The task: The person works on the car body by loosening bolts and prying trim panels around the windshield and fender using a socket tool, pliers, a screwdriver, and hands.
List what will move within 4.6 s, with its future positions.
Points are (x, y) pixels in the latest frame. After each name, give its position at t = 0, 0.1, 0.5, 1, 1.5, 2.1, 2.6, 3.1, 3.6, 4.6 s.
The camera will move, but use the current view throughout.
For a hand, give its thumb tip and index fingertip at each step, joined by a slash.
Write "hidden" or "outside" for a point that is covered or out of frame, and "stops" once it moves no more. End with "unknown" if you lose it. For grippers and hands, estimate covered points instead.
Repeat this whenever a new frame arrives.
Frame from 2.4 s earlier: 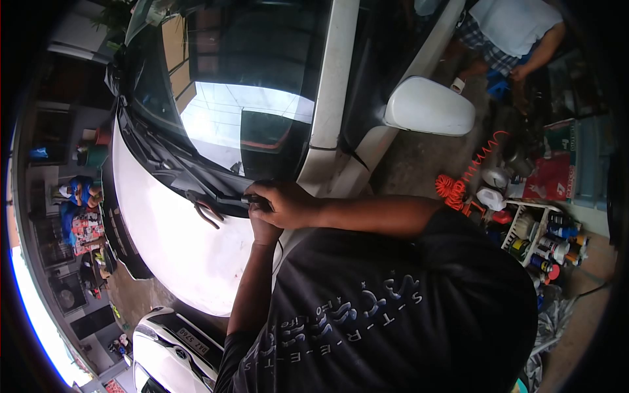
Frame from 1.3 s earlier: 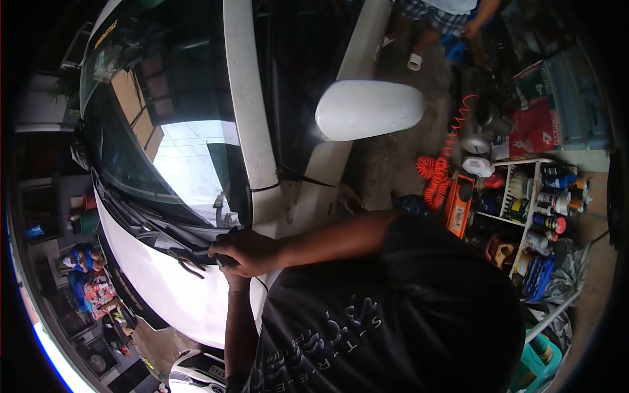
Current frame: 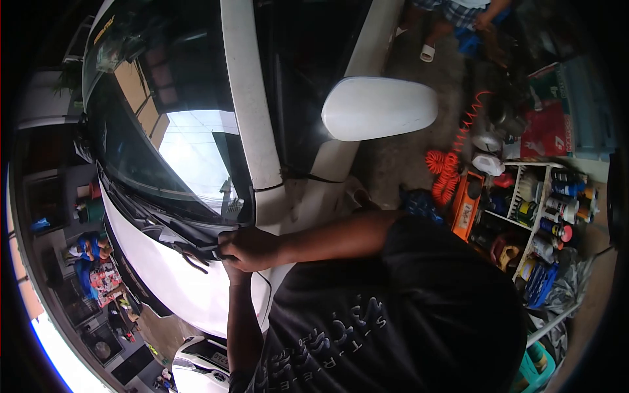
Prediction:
L-shaped metal socket wrench: (223, 255) (223, 254) (221, 256) (221, 256) (198, 245) (250, 202) (281, 225) (282, 215) (301, 203) (268, 211)
left hand: (246, 245)/(242, 238) (243, 243)/(237, 239) (240, 245)/(232, 238) (240, 246)/(233, 238) (244, 237)/(232, 224) (249, 229)/(246, 232) (270, 249)/(269, 251) (255, 248)/(239, 236) (265, 243)/(246, 229) (265, 243)/(255, 230)
right hand: (230, 263)/(224, 254) (230, 260)/(228, 252) (227, 258)/(220, 249) (228, 256)/(220, 250) (202, 253)/(202, 248) (256, 218)/(248, 219) (276, 241)/(259, 241) (288, 232)/(277, 239) (304, 221)/(291, 226) (268, 226)/(272, 232)

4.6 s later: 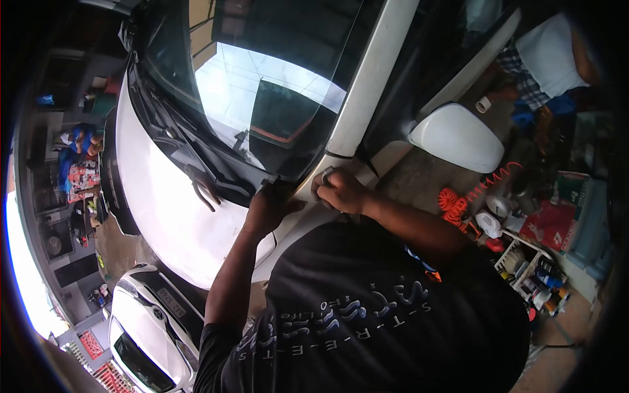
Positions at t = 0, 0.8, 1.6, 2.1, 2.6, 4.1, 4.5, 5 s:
L-shaped metal socket wrench: (326, 177) (326, 176) (326, 176) (327, 176) (327, 177) (277, 188) (239, 225) (204, 237)
left hand: (303, 206)/(295, 189) (286, 206)/(280, 185) (276, 221)/(276, 199) (284, 209)/(279, 189) (288, 211)/(289, 188) (298, 224)/(278, 198) (264, 242)/(256, 215) (214, 250)/(215, 242)
right hand: (321, 191)/(321, 199) (319, 190)/(319, 198) (319, 189)/(319, 198) (318, 190)/(318, 198) (318, 190)/(319, 198) (273, 200)/(283, 187) (218, 223)/(225, 224) (216, 183)/(213, 179)

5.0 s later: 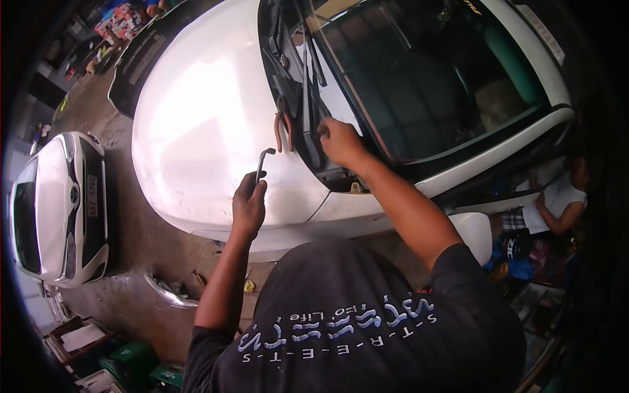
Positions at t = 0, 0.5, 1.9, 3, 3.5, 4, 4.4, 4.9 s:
L-shaped metal socket wrench: (261, 165) (264, 135) (319, 102) hidden hidden hidden hidden hidden
red-handled pliers: (282, 128) (282, 128) (288, 112) stops
left hand: (263, 183)/(264, 178) (265, 147)/(261, 142) (286, 118)/(280, 112) (352, 216)/(349, 190) (353, 218)/(354, 193) (355, 197)/(358, 194) (353, 195)/(353, 191) (359, 192)/(358, 188)
right hand: (324, 136)/(321, 130) (298, 107)/(294, 101) (317, 109)/(323, 98) (352, 209)/(360, 191) (354, 207)/(360, 194) (356, 210)/(363, 194) (362, 205)/(372, 190) (366, 203)/(368, 187)

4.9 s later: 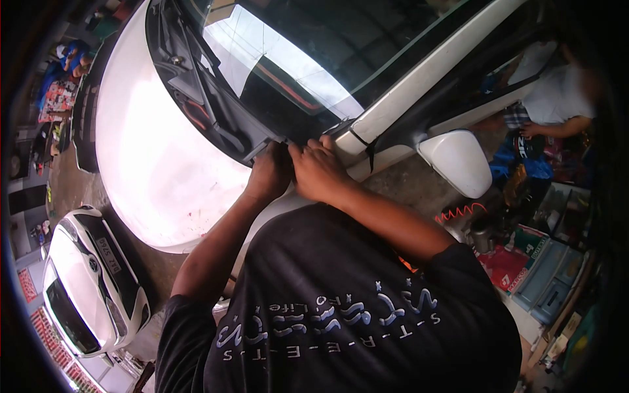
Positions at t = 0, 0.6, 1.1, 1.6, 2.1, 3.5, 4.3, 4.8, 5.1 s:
white car fender panel: (292, 196) (292, 196) (292, 196) (292, 196) (292, 196) (292, 196) (292, 196) (285, 179) (284, 183)
left hand: (289, 160)/(287, 156) (289, 163)/(287, 160) (270, 181)/(249, 162) (270, 179)/(240, 159) (269, 182)/(238, 158) (288, 169)/(290, 161) (351, 188)/(357, 181) (347, 182)/(356, 175) (345, 185)/(351, 178)
right hand: (301, 169)/(296, 150) (300, 166)/(297, 156) (293, 172)/(294, 153) (291, 169)/(285, 152) (292, 171)/(287, 148) (292, 166)/(290, 151) (349, 135)/(343, 129) (313, 156)/(308, 150) (284, 163)/(282, 151)

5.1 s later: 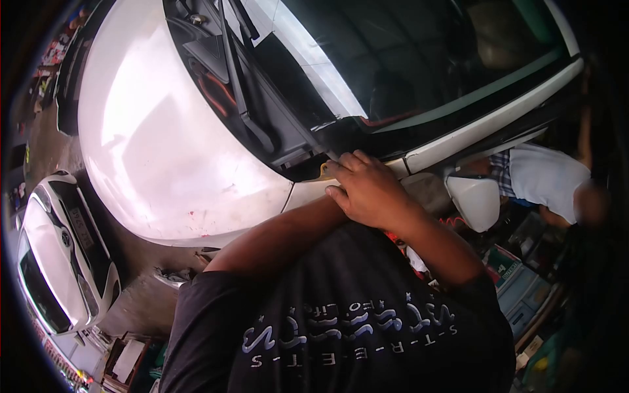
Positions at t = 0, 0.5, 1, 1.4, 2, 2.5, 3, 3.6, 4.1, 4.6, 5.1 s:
white car fender panel: (313, 194) (308, 190) (348, 186) (351, 188) (350, 191) (352, 191) stops
left hand: (386, 214)/(391, 205) (362, 212)/(362, 202) (335, 197)/(337, 157) (336, 203)/(325, 158) (339, 202)/(323, 163) (337, 199)/(325, 159) (340, 201)/(326, 162) (338, 197)/(321, 178) (337, 200)/(318, 181) (340, 196)/(322, 179) (340, 195)/(321, 173)
right hand: (336, 185)/(333, 170) (375, 150)/(360, 138) (412, 170)/(410, 155) (416, 166)/(412, 150) (406, 172)/(404, 154) (403, 175)/(403, 158) (407, 177)/(404, 161) (405, 173)/(398, 165) stops

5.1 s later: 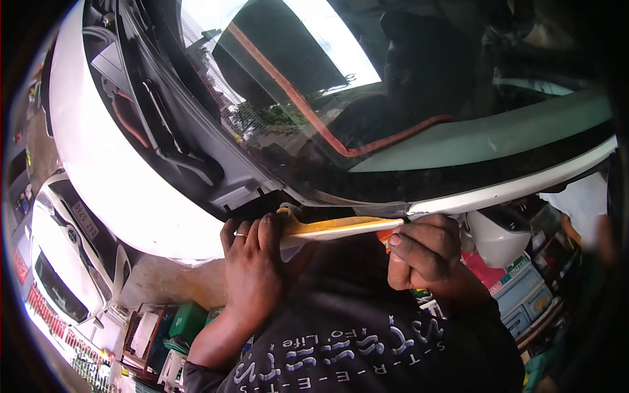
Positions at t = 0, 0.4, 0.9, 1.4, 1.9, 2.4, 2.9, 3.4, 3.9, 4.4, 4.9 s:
white car fender panel: (331, 230) (322, 234) (291, 236) (285, 243) (272, 253) (270, 256) (282, 237) (283, 233) (281, 228) (287, 223) (282, 228)
left hand: (306, 244)/(279, 216) (314, 243)/(275, 213) (305, 240)/(273, 209) (298, 241)/(272, 209) (253, 248)/(191, 202) (249, 251)/(189, 211) (360, 275)/(369, 266) (371, 266)/(378, 252) (387, 252)/(409, 233) (387, 256)/(412, 239) (381, 267)/(402, 255)
right hand: (400, 243)/(390, 237) (390, 248)/(379, 238) (305, 231)/(302, 218) (303, 233)/(292, 223) (292, 247)/(286, 227) (295, 254)/(281, 227) (296, 233)/(299, 213) (304, 232)/(289, 209) (286, 222)/(275, 206) (279, 214)/(279, 206) (279, 201)/(282, 186)

